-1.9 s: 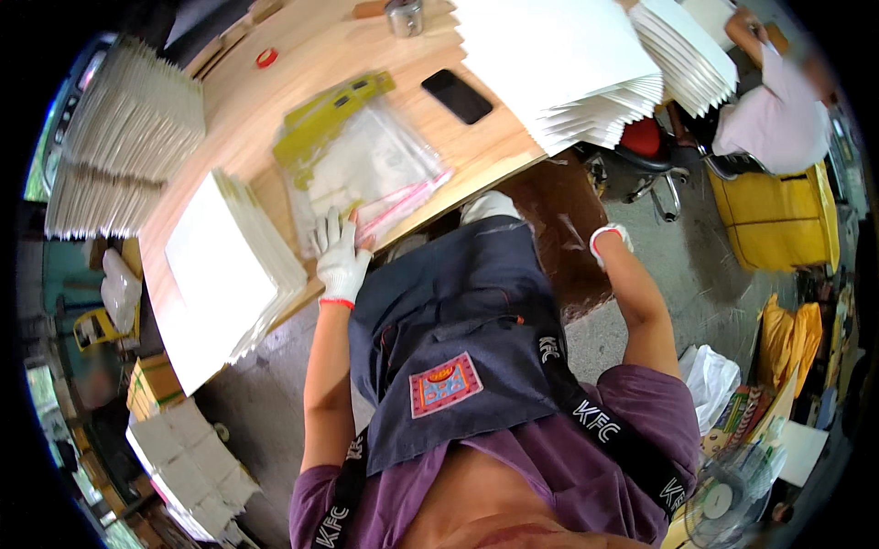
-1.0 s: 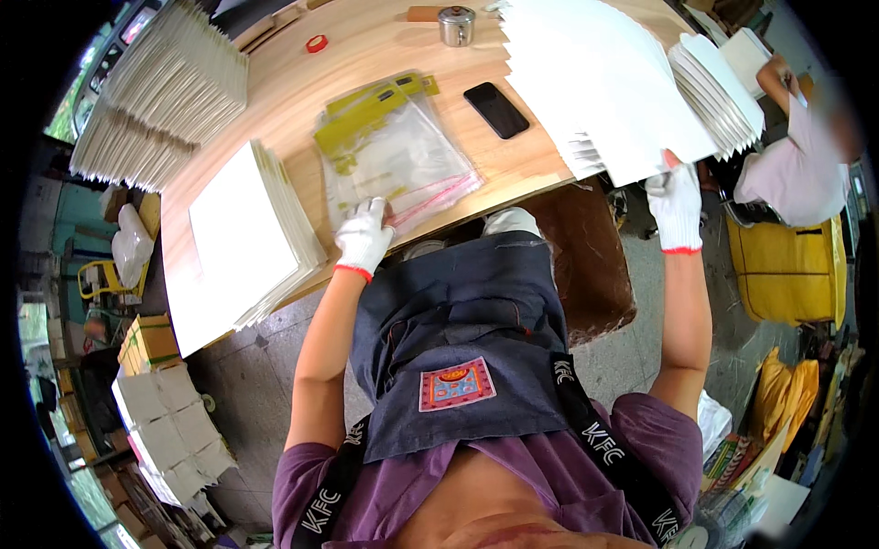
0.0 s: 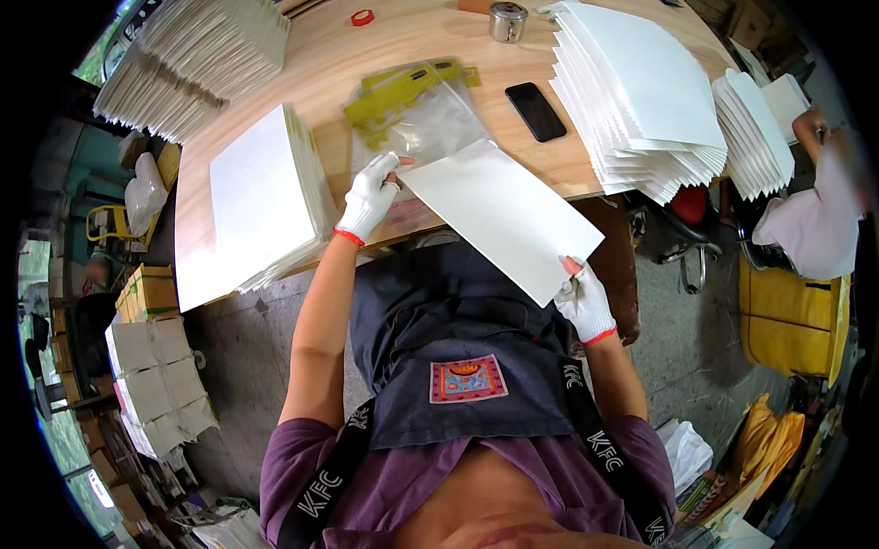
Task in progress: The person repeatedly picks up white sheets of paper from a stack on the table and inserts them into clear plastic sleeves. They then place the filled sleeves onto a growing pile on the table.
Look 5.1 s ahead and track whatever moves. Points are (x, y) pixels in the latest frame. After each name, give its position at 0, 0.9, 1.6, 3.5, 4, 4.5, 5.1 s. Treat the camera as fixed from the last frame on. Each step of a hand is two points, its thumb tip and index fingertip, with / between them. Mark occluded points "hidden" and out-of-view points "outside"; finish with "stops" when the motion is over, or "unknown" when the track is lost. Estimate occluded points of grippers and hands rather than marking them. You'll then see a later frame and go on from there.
white paper sheet: (503, 217) (451, 188) (434, 167) (261, 195) stops
white paper sheet: (643, 80) (643, 80) (643, 80) (643, 80) (661, 87) (662, 124) (539, 188)
clear plastic sleeve with yellow header: (419, 135) (440, 176) (427, 161) (261, 195) stops
clear plastic sleeve with yellow header: hidden hidden hidden (417, 161) (417, 161) (412, 152) (397, 139)
left hand: (390, 183)/(410, 165) (463, 251)/(468, 245) (411, 258)/(419, 256) (231, 278)/(219, 265) (386, 283)/(380, 260) (427, 196)/(420, 171) (387, 197)/(393, 181)
right hand: (567, 258)/(566, 253) (504, 245)/(487, 240) (423, 260)/(421, 250) (341, 201)/(347, 213) (668, 149)/(663, 127) (662, 226)/(661, 226) (635, 224)/(625, 205)

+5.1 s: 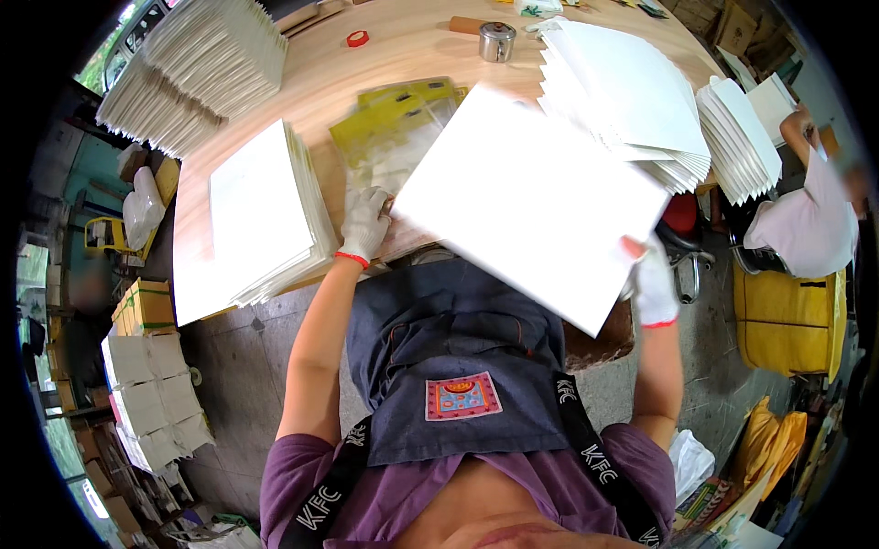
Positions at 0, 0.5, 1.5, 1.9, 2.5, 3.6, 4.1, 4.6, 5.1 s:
white paper sheet: (529, 203) (486, 232) (422, 190) (417, 192) (412, 194) (413, 197) (407, 214) (322, 191) (255, 208)
clear plastic sleeve with yellow header: (391, 158) (401, 161) (417, 181) (414, 185) (409, 189) (410, 190) (402, 204) (322, 191) (255, 208)
left hand: (382, 214)/(388, 199) (377, 202)/(390, 186) (454, 268)/(459, 262) (406, 280)/(414, 278) (399, 279)/(406, 281) (407, 286)/(407, 276) (379, 287)/(378, 278) (280, 284)/(270, 267) (226, 303)/(217, 291)
right hand: (622, 233)/(613, 216) (552, 264)/(547, 258) (488, 249)/(473, 241) (427, 282)/(428, 274) (452, 272)/(447, 267) (501, 258)/(497, 236) (491, 231)/(492, 240) (415, 233)/(413, 242) (362, 207)/(369, 215)

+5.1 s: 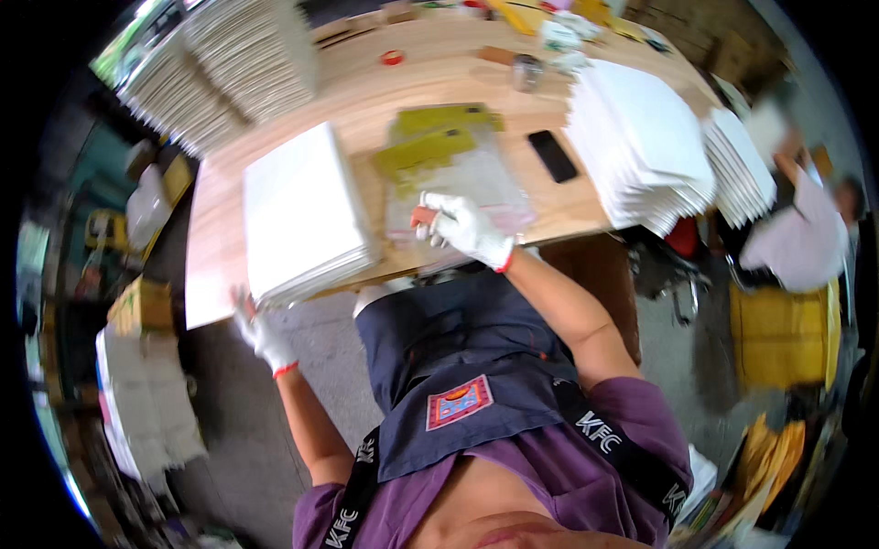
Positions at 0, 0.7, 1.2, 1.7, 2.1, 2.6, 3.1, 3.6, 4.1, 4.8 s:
white paper sheet: (648, 121) (659, 124) (658, 155) (534, 259) (516, 238) (519, 241) (478, 220) (461, 199) (461, 207) (452, 222)
clear plastic sleeve with yellow header: (442, 181) (442, 181) (450, 181) (442, 173) (442, 166) (441, 176) (473, 205) (459, 193) (459, 201) (451, 213)
left hand: (250, 304)/(240, 292) (411, 304)/(411, 287) (450, 227)/(444, 206) (418, 220)/(421, 210) (420, 212)/(433, 197) (447, 218)/(452, 208) (485, 275)/(493, 271) (447, 283)/(453, 283) (438, 289)/(446, 292) (434, 293)/(428, 288)
right hand: (420, 214)/(422, 223) (669, 178)/(668, 162) (692, 212)/(670, 216) (611, 253)/(598, 245) (577, 263)/(570, 256) (577, 274)/(568, 272) (532, 274)/(520, 267) (470, 287)/(468, 278) (609, 262)/(607, 266) (523, 256)/(531, 253)

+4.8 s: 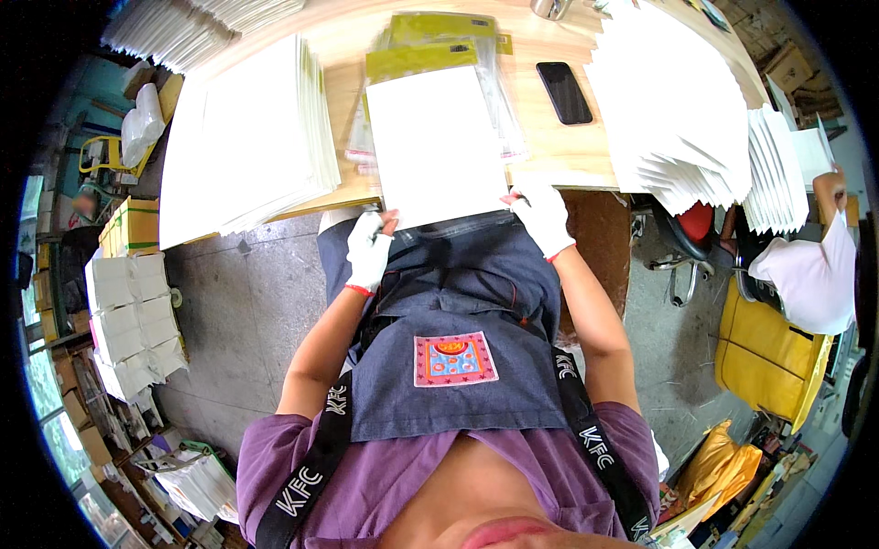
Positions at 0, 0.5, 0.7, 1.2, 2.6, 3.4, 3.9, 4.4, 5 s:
white paper sheet: (434, 147) (442, 121) (428, 100) (252, 132) stops
white paper sheet: (689, 93) (689, 93) (689, 93) (689, 93) (693, 123) (512, 195) (496, 186) (467, 144) (454, 123)
clear plastic sleeve with yellow header: (433, 137) (439, 111) (428, 96) (252, 132) stops
clear plastic sleeve with yellow header: hidden hidden hidden (426, 125) (430, 105) (429, 96) (432, 87) (463, 135) (450, 114)
left hand: (398, 225)/(393, 218) (388, 173)/(390, 155) (353, 131)/(358, 110) (189, 212)/(191, 189) (425, 161)/(423, 140) (396, 151)/(400, 137) (413, 162)/(392, 128) (479, 220)/(484, 213) (412, 215)/(420, 214)
right hand: (506, 199)/(516, 196) (449, 233)/(445, 197) (450, 200)/(455, 171) (453, 197)/(456, 171) (722, 210)/(696, 197) (584, 233)/(578, 218) (561, 234)/(553, 231) (515, 215)/(512, 203) (424, 221)/(424, 208)

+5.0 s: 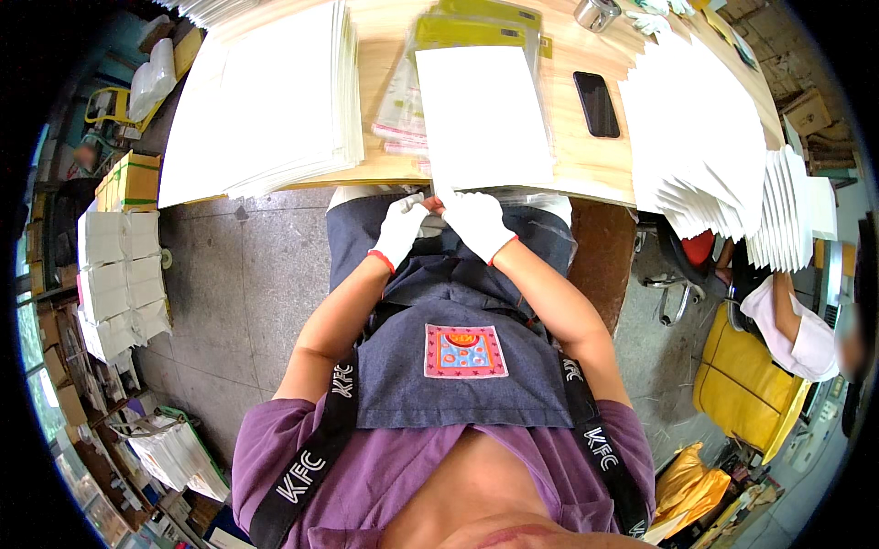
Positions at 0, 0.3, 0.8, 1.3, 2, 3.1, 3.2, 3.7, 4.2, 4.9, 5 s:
white paper sheet: (483, 117) (475, 122) (478, 123) (464, 137) (282, 91) stops
white paper sheet: (714, 121) (714, 121) (714, 121) (714, 121) (714, 121) (714, 121) (720, 160) (545, 211) (538, 187) (525, 193) (524, 193)
clear plastic sleeve with yellow header: (482, 107) (474, 113) (479, 112) (465, 123) (282, 91) stops
clear plastic sleeve with yellow header: hidden hidden hidden hidden (472, 78) (483, 83) (492, 83) (487, 72) (492, 74) (468, 83) (466, 84)
left hand: (429, 202)/(436, 202) (420, 201)/(425, 207) (434, 204)/(433, 196) (416, 197)/(414, 181) (229, 188)/(213, 170) (457, 148)/(457, 123) (465, 146)/(464, 126) (435, 119)/(442, 108) (436, 107)/(459, 100) (465, 153)/(471, 140) (462, 152)/(477, 144)
right hand: (441, 210)/(443, 197) (604, 208)/(600, 202) (537, 221)/(542, 198) (532, 208)/(524, 208) (385, 131)/(385, 150) (725, 251)/(692, 231) (731, 234)/(713, 223) (626, 252)/(612, 241) (583, 250)/(579, 245) (564, 265)/(557, 259) (564, 266)/(557, 260)

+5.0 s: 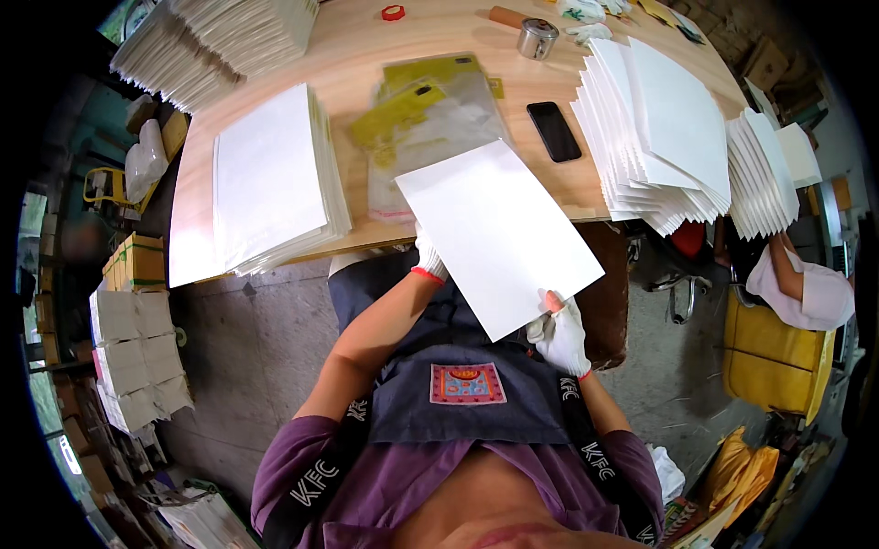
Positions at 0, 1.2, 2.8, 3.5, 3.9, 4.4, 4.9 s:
white paper sheet: (500, 233) (474, 235) (440, 179) (436, 188) (435, 180) (268, 174) (272, 169)
clear plastic sleeve with yellow header: (429, 144) (412, 163) (437, 177) (435, 183) (435, 175) (268, 174) (272, 169)
left hand: (439, 206)/(453, 195) (436, 211)/(435, 197) (405, 265)/(412, 267) (406, 261)/(401, 254) (401, 236)/(397, 226) (215, 257)/(212, 243) (377, 289)/(372, 262)
right hand: (551, 292)/(543, 289) (531, 287)/(520, 282) (589, 222)/(586, 236) (506, 237)/(514, 235) (509, 232)/(504, 241) (324, 223)/(337, 237) (661, 155)/(671, 143)

